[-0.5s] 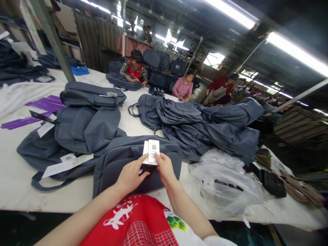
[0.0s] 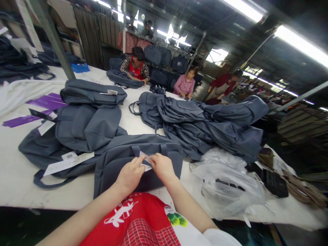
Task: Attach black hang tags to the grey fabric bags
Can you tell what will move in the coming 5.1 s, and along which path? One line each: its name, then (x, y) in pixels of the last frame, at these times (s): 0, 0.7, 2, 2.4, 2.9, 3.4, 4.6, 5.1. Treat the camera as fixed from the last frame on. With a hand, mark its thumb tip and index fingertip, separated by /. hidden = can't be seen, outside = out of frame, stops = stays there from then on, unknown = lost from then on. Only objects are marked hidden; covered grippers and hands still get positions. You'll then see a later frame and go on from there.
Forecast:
grey fabric bag: (136, 161) (136, 161) (136, 161) (140, 166) (143, 161) (143, 163) stops
black and white hang tags: (146, 163) (143, 173) (129, 181) (106, 161) (121, 149) (120, 156) (132, 158) (131, 161)
left hand: (141, 169)/(143, 170) (141, 171)/(140, 171) (137, 168)/(140, 170) (113, 144)/(114, 148) (131, 136)/(133, 138) (131, 148)/(130, 143) (130, 143)/(129, 146) (129, 146)/(128, 152)
right hand: (150, 160)/(149, 161) (147, 167)/(142, 168) (152, 142)/(142, 142) (141, 153)/(138, 154) (132, 139)/(129, 134) (135, 134)/(136, 137) (152, 147)/(149, 148) (153, 149)/(145, 145)

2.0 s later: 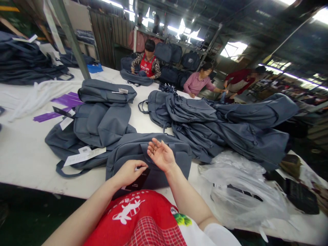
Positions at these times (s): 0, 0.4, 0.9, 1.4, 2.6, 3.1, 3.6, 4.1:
black and white hang tags: (137, 178) (116, 159) (128, 149) (127, 156) (140, 158) (138, 160) (147, 149) (145, 162)
left hand: (145, 166)/(148, 168) (123, 142)/(124, 145) (140, 134)/(142, 136) (140, 146)/(139, 141) (138, 141)/(138, 144) (138, 144)/(137, 150) (139, 144)/(142, 150) (140, 145)/(141, 146)
right hand: (160, 141)/(151, 140) (149, 151)/(147, 152) (141, 137)/(138, 132) (144, 133)/(145, 136) (160, 147)/(157, 147) (161, 148)/(154, 144) (146, 164)/(143, 158) (146, 158)/(144, 157)

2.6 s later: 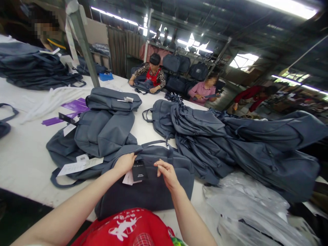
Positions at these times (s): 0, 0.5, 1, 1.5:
black and white hang tags: (137, 172) (135, 175) (145, 164) (141, 179)
left hand: (136, 155)/(135, 157) (135, 159)/(133, 165) (136, 159)/(139, 165) (136, 161)/(138, 161)
right hand: (158, 165)/(155, 165) (159, 168)/(152, 160) (141, 184)/(138, 176) (141, 178)/(139, 175)

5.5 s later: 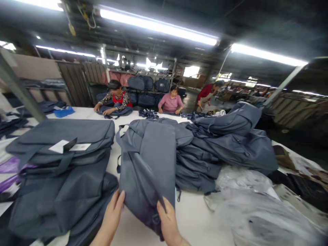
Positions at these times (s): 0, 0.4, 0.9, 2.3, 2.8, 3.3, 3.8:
grey fabric bag: (149, 167) (119, 232) outside outside outside outside outside
left hand: (124, 194)/(126, 191) (106, 231)/(113, 227) outside outside/(124, 229) (164, 241)/(158, 230) (141, 224)/(143, 214) unknown
right hand: (157, 203)/(153, 197) outside (144, 241)/(146, 237) (173, 216)/(170, 220) (169, 222)/(165, 229) (161, 221)/(160, 229) (151, 202)/(154, 205)

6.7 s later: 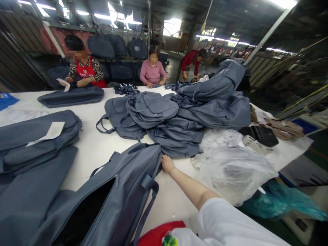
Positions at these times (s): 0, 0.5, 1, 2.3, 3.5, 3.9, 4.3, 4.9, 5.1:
grey fabric bag: hidden (107, 216) hidden outside (119, 232) (120, 235) (123, 235) (121, 244) outside
grey strap with clip: hidden (175, 170) (193, 178) outside outside outside outside hidden hidden
grey strap with clip: hidden (167, 183) (173, 181) hidden hidden hidden hidden hidden hidden
right hand: (163, 166)/(160, 161) (175, 176)/(173, 177) (187, 174)/(186, 164) outside outside outside outside outside outside

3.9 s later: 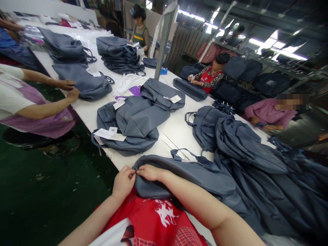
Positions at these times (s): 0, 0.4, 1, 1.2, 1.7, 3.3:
grey fabric bag: (182, 179) (181, 181) (174, 180) (173, 179) (175, 184) (181, 181)
left hand: (135, 173)/(136, 175) (136, 173)/(135, 174) (168, 157)/(173, 152) (169, 159)/(172, 153) (165, 172)/(174, 160) (186, 156)/(188, 157)
right hand: (137, 172)/(139, 178) (142, 180)/(144, 178) (184, 192)/(184, 197) (191, 207)/(189, 202) (180, 190)/(177, 196) (183, 176)/(184, 178)

